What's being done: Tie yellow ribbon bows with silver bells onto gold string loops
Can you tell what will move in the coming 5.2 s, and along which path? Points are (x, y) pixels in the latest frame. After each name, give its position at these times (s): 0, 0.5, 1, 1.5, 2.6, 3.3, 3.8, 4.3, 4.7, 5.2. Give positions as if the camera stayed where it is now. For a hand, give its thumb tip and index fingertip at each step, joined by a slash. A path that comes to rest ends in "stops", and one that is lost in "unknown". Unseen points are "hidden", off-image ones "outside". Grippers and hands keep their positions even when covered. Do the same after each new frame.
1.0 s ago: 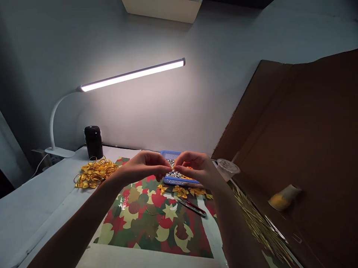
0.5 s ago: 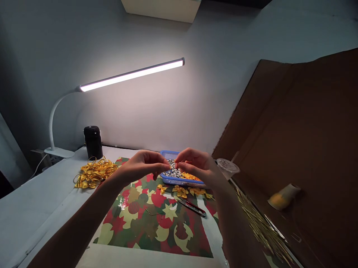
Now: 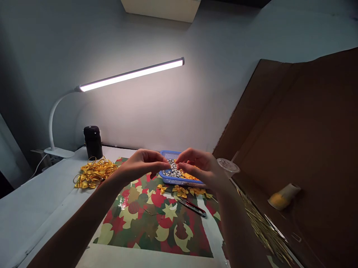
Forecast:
needle with thin gold thread: (173, 165) (171, 159) (172, 158) (172, 159) (172, 158) (171, 157) stops
left hand: (172, 166)/(168, 170) (172, 159)/(171, 162) (173, 157)/(171, 161) (174, 160)/(170, 165) (170, 156)/(167, 162) stops
right hand: (178, 165)/(178, 167) (172, 168)/(173, 158) (174, 165)/(175, 160) (176, 164)/(175, 165) (178, 165)/(177, 164) (176, 164)/(174, 164) (178, 165)/(177, 162) (178, 163)/(174, 165) stops

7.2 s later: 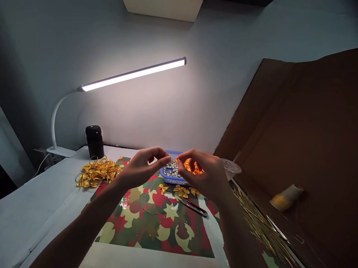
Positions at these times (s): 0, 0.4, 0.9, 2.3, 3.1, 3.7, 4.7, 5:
yellow ribbon bow: (164, 188) (164, 188) (164, 188) (164, 188) (165, 201) (162, 208) (157, 232) (158, 233)
needle with thin gold thread: (174, 159) (167, 146) (149, 157) (213, 154) (176, 188) (176, 204) (165, 236) (161, 229)
left hand: (172, 158)/(168, 165) (163, 146)/(162, 152) (151, 134)/(151, 140) (160, 175)/(154, 182) (159, 202)/(166, 194) (157, 209)/(157, 211) (152, 231)/(153, 241) (152, 232)/(153, 242)
right hand: (181, 162)/(179, 165) (185, 158)/(184, 159) (150, 181)/(149, 181) (228, 136)/(230, 137) (182, 181)/(181, 181) (178, 195)/(178, 195) (159, 234)/(161, 232) (161, 230)/(164, 231)

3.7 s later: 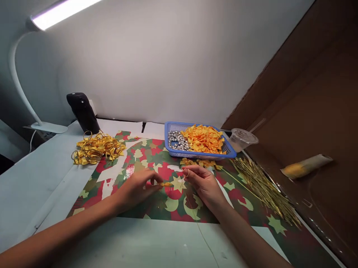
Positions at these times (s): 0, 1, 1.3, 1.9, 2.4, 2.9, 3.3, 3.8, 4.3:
yellow ribbon bow: (166, 185) (161, 206) (162, 206) (162, 206) (162, 205) (161, 206) (162, 206) (163, 208) (164, 208)
needle with thin gold thread: (182, 179) (170, 210) (166, 204) (165, 205) hidden hidden hidden hidden hidden
left hand: (160, 185)/(160, 187) (156, 208)/(158, 214) (156, 209)/(158, 216) (156, 209)/(157, 217) (155, 207)/(159, 216) (154, 201)/(153, 215) (155, 204)/(160, 212) (156, 202)/(158, 210) (160, 203)/(160, 211)
right hand: (185, 171)/(183, 170) (164, 209)/(166, 206) (166, 204)/(169, 204) (168, 206)/(168, 206) (172, 205)/(165, 212) (167, 206)/(166, 207) (164, 205)/(164, 208) (168, 203)/(167, 210) (168, 200)/(168, 205)

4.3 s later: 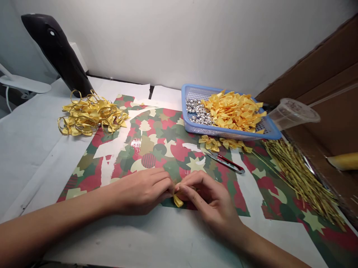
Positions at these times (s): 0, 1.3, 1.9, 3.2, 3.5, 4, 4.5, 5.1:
yellow ribbon bow: (177, 198) (175, 186) (174, 186) (172, 188) (172, 192) stops
left hand: (171, 190)/(169, 196) (170, 179)/(168, 183) (170, 187)/(168, 190) (168, 188)/(160, 191) (166, 190)/(160, 195) (166, 189)/(161, 193) (168, 188)/(164, 193) (170, 191)/(162, 195)
right hand: (183, 188)/(182, 194) (179, 182)/(178, 184) (178, 184)/(177, 187) (179, 187)/(177, 189) (185, 187)/(177, 191) (178, 194)/(173, 198) (178, 193)/(172, 197) (178, 196)/(171, 201)

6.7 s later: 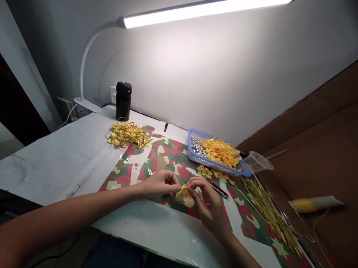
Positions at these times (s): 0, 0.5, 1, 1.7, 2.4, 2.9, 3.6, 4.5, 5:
yellow ribbon bow: (182, 193) (165, 162) (175, 167) (178, 170) (172, 163) stops
needle with thin gold thread: (186, 191) (225, 206) (286, 229) (186, 198) (181, 179) (184, 177) (180, 178) stops
small silver bell: hidden hidden hidden hidden hidden hidden hidden (192, 138) (172, 142)
left hand: (183, 189)/(177, 191) (169, 164)/(162, 166) (175, 166)/(169, 168) (176, 170)/(172, 173) (169, 159)/(165, 160) (187, 182)/(182, 189) (176, 157)/(169, 164) (168, 148)/(164, 152) (167, 148)/(163, 151)

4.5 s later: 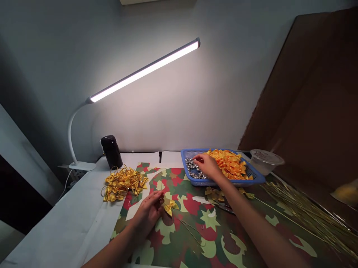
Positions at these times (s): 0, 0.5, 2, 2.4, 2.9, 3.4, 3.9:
needle with thin gold thread: (187, 226) (188, 229) (185, 226) (185, 227) (182, 226) (175, 188) (193, 180)
small silver bell: (194, 160) (172, 175) (171, 187) (170, 188) (167, 192) (181, 231) (185, 229)
left hand: (163, 193)/(163, 196) (163, 193)/(162, 195) (168, 196)/(164, 203) (168, 195)/(164, 204) (167, 196)/(165, 203) (165, 194)/(164, 195) (172, 208)/(171, 212)
right hand: (190, 159)/(190, 159) (173, 180)/(170, 173) (171, 186)/(168, 185) (171, 187)/(166, 187) (168, 194)/(168, 193) (183, 168)/(183, 170) (206, 144)/(208, 146)

